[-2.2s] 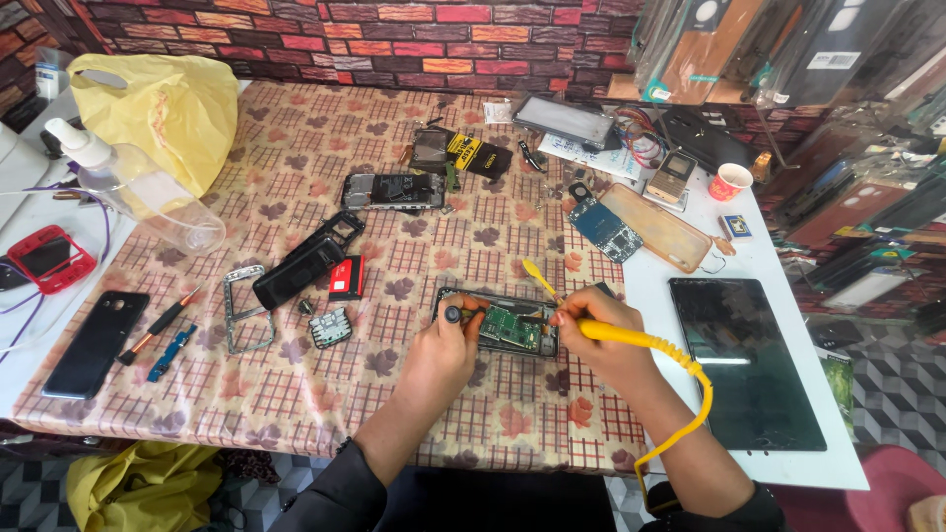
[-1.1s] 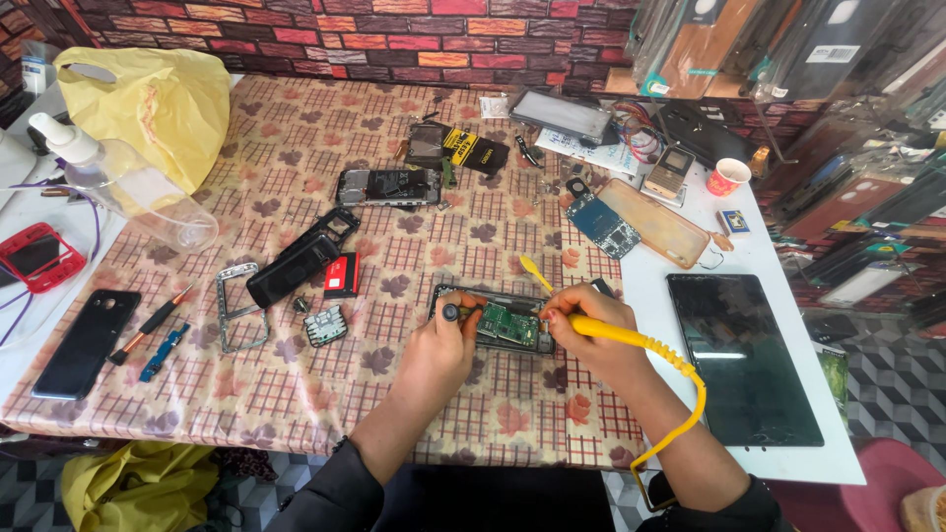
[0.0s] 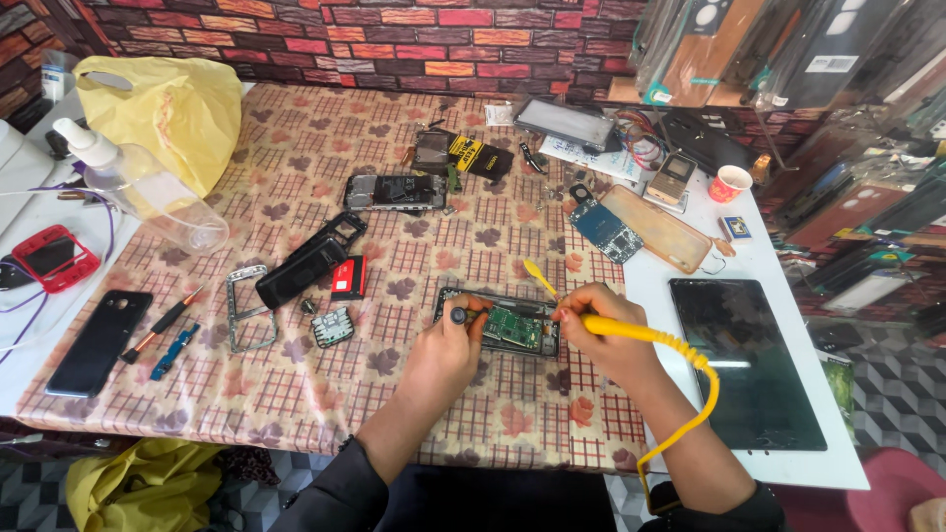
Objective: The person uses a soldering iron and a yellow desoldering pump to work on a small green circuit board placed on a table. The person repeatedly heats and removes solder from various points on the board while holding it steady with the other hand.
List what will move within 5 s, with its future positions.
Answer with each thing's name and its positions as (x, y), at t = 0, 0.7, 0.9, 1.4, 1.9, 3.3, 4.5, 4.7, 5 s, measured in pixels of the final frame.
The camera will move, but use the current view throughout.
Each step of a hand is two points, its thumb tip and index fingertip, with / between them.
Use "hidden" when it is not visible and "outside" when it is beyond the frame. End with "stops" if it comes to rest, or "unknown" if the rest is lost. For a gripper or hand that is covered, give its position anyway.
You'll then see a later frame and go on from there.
yellow soldering iron: (608, 327) (611, 323) (619, 319) (564, 349) (615, 327) (611, 335) (579, 351) (564, 357) (567, 360)
black and green screwdriver: (470, 315) (471, 315) (461, 309) (510, 329) (577, 278) (569, 287) (531, 318) (510, 327) (502, 328)
left hand: (481, 320)/(474, 307) (481, 322)/(475, 306) (474, 315)/(466, 300) (520, 340)/(516, 319) (475, 338)/(477, 297) (480, 341)/(476, 302) (486, 338)/(484, 284) (508, 348)/(515, 312) (497, 335)/(501, 325)
right hand: (565, 316)/(569, 312) (567, 315)/(573, 312) (572, 303)/(573, 302) (531, 345)/(534, 317) (577, 299)/(587, 285) (569, 306)/(579, 290) (545, 333)/(552, 314) (530, 347)/(536, 322) (527, 353)/(534, 324)

